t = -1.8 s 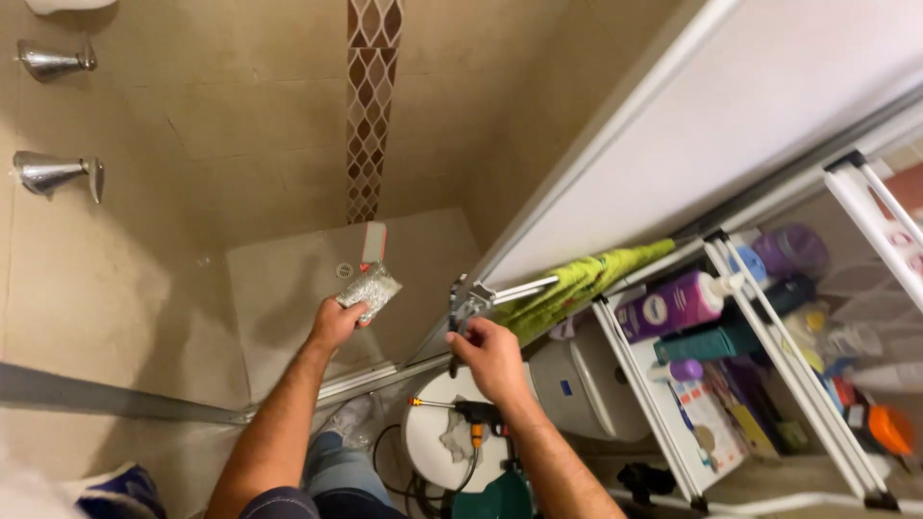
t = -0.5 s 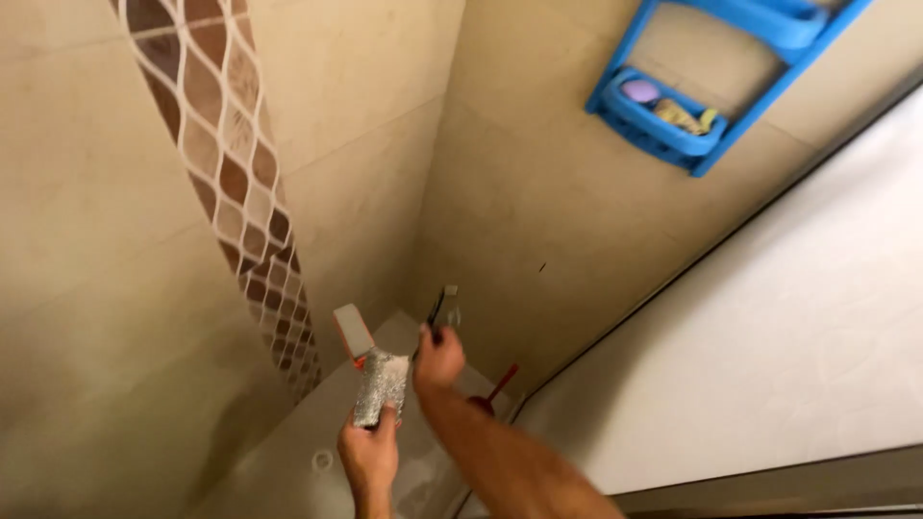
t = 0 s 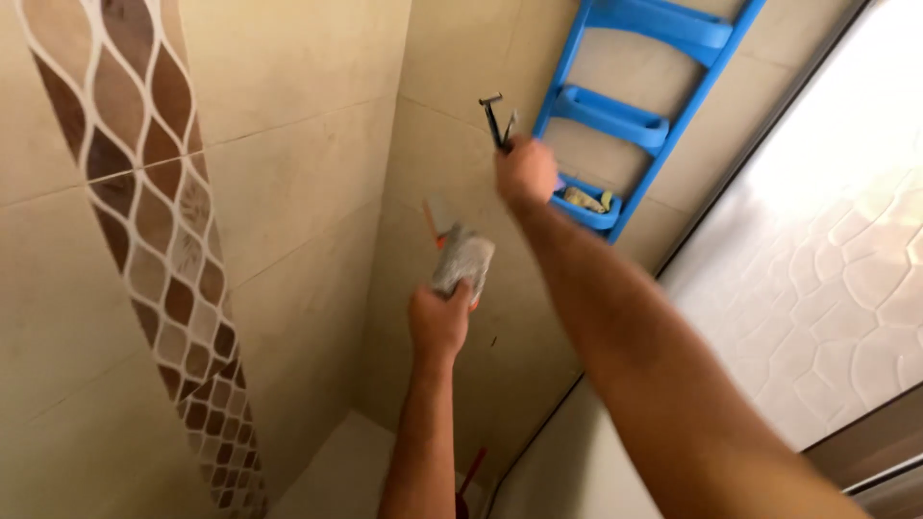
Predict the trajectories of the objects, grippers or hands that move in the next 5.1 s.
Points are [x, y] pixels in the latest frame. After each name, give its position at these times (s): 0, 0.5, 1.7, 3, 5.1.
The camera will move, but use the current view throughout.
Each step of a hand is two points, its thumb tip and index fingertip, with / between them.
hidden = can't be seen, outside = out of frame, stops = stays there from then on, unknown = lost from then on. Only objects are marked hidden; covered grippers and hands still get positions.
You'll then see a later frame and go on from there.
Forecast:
bunch of disposable razors: [500, 130] [610, 90] [602, 101] [602, 101] hidden
silver scouring sponge: [463, 267] [442, 268] [416, 183] outside hidden
orange foot file handle: [440, 241] [435, 248] [380, 224] [423, 153] [397, 432]
gray pumice block: [440, 216] [435, 216] [349, 209] [392, 116] [341, 433]
left hand: [465, 282]/[453, 296] [459, 293]/[453, 303] [436, 245]/[416, 242] [464, 189]/[457, 199] [220, 190]/[209, 177]
right hand: [501, 150]/[508, 149] [640, 93]/[641, 92] [430, 167]/[425, 164] [460, 108]/[450, 132] [390, 438]/[389, 437]

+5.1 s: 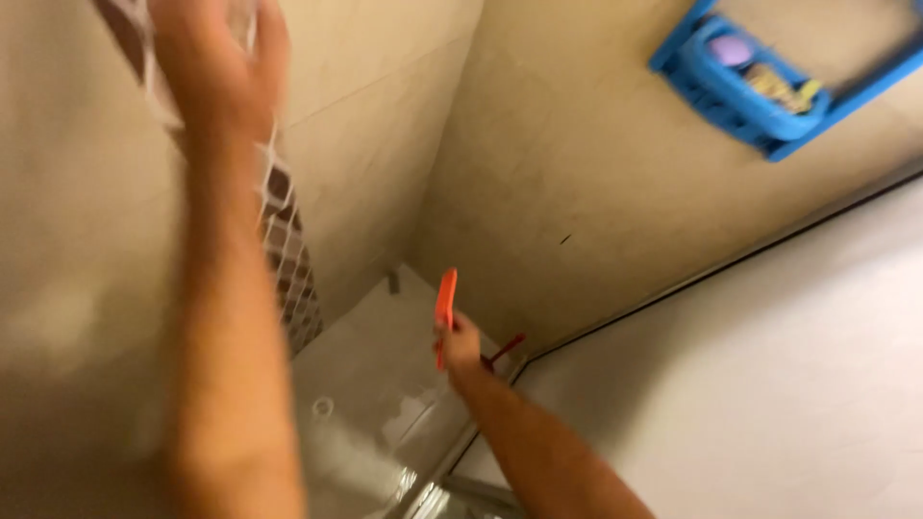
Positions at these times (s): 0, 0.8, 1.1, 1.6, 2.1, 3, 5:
orange foot file handle: [446, 314] [412, 436] [426, 479] [409, 467] [396, 432] [400, 325] [397, 286]
left hand: [258, 1]/outside [375, 489]/[376, 481] outside outside [359, 507]/[365, 504] [218, 352]/[216, 330] [60, 397]/[65, 394]
right hand: [438, 319]/[438, 317] [419, 452]/[416, 441] [431, 499]/[427, 488] [410, 503]/[409, 475] [395, 446]/[399, 440] [399, 335]/[399, 337] [400, 295]/[402, 293]

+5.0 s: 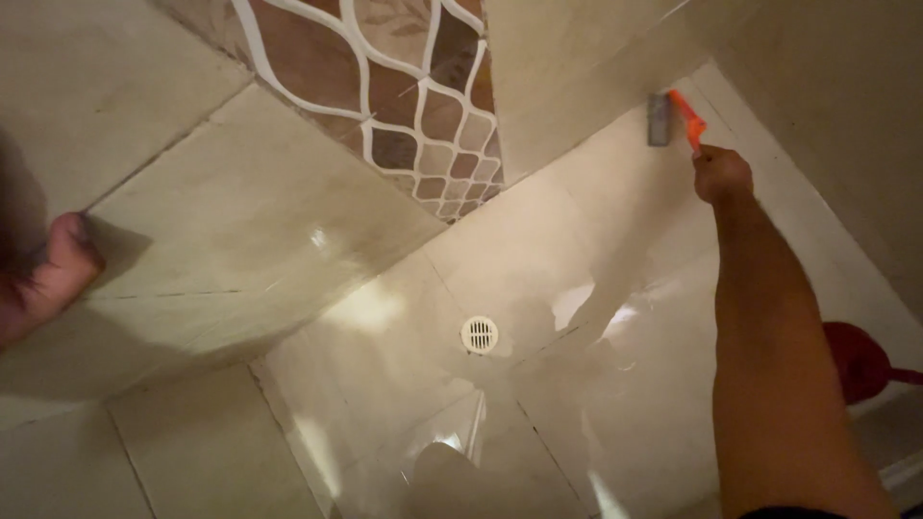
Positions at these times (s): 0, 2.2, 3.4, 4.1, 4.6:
orange foot file handle: [694, 127] [635, 271] hidden hidden hidden
gray pumice block: [658, 120] [611, 288] hidden hidden hidden
right hand: [696, 151]/[699, 147] [612, 306]/[614, 310] unknown

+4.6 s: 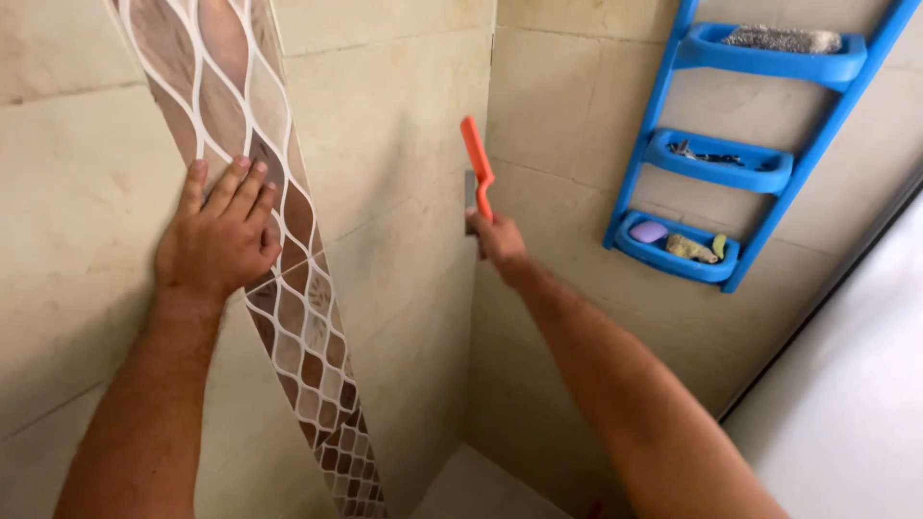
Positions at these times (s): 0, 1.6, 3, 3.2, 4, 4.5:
orange foot file handle: [483, 176] outside hidden outside outside hidden
gray pumice block: [470, 199] [731, 17] hidden hidden hidden hidden
left hand: [275, 225]/[272, 185] [264, 208]/[250, 171] [258, 207]/[244, 173] [257, 210]/[242, 174] [257, 205]/[245, 172] [268, 211]/[257, 173]
right hand: [474, 212]/[477, 234] [796, 20]/[820, 11] unknown

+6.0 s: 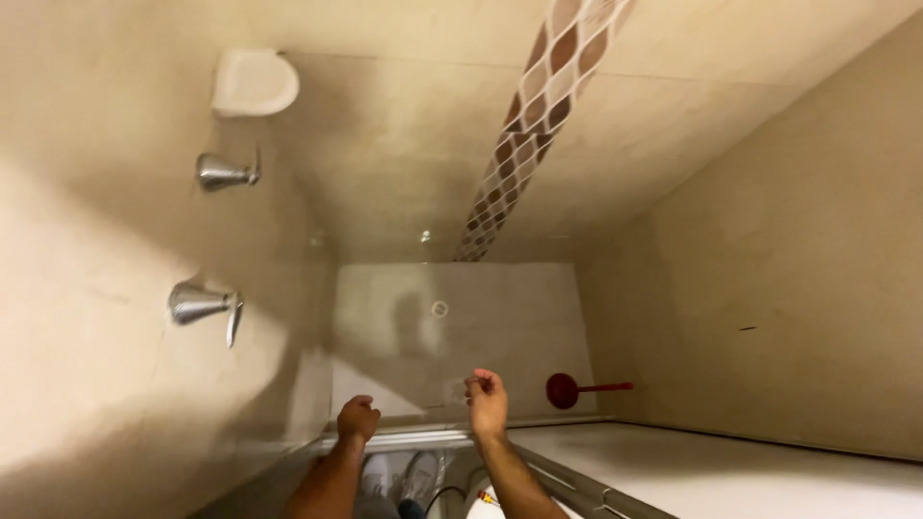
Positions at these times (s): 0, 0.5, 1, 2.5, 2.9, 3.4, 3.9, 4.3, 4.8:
toilet brush with green and pink handle: hidden hidden outside outside [367, 463] [413, 394] [378, 381] [364, 335] [382, 326]
left hand: [383, 405]/[376, 394] [392, 406]/[386, 413] [363, 485]/[361, 491] outside [368, 499]/[371, 492] [402, 445]/[398, 437] [393, 400]/[393, 398] [384, 360]/[382, 356] [393, 332]/[393, 330]
right hand: [473, 380]/[474, 373] [452, 412]/[451, 407] [418, 453]/[417, 452] [355, 518]/outside [381, 498]/[379, 513] [419, 426]/[423, 428] [393, 393]/[399, 392] [380, 342]/[385, 343] [396, 345]/[397, 340]

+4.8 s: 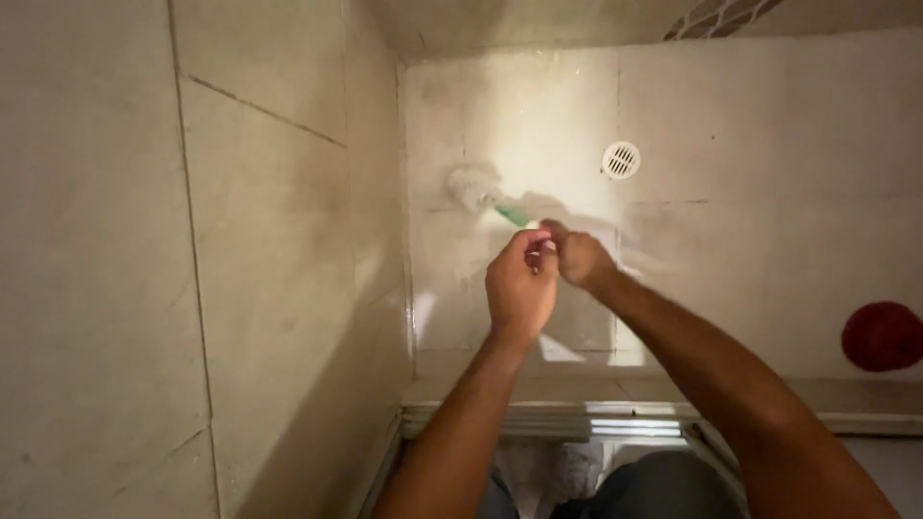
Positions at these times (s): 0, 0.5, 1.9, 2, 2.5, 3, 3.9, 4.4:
toilet brush with green and pink handle: [508, 212] [461, 133] [644, 132] [641, 100] [666, 155] [667, 100] [708, 160] [684, 176]
left hand: [551, 245]/[547, 237] [533, 216]/[530, 210] [579, 200]/[574, 195] [584, 203]/[579, 198] [592, 212]/[588, 206] [618, 243]/[606, 228] [601, 250]/[592, 233] [616, 246]/[605, 232]
right hand: [537, 250]/[538, 237] [481, 167]/[478, 150] [656, 162]/[662, 146] [655, 130]/[661, 115] [688, 166]/[693, 163] [685, 123]/[685, 118] [746, 179]/[748, 167] [717, 199]/[727, 188]

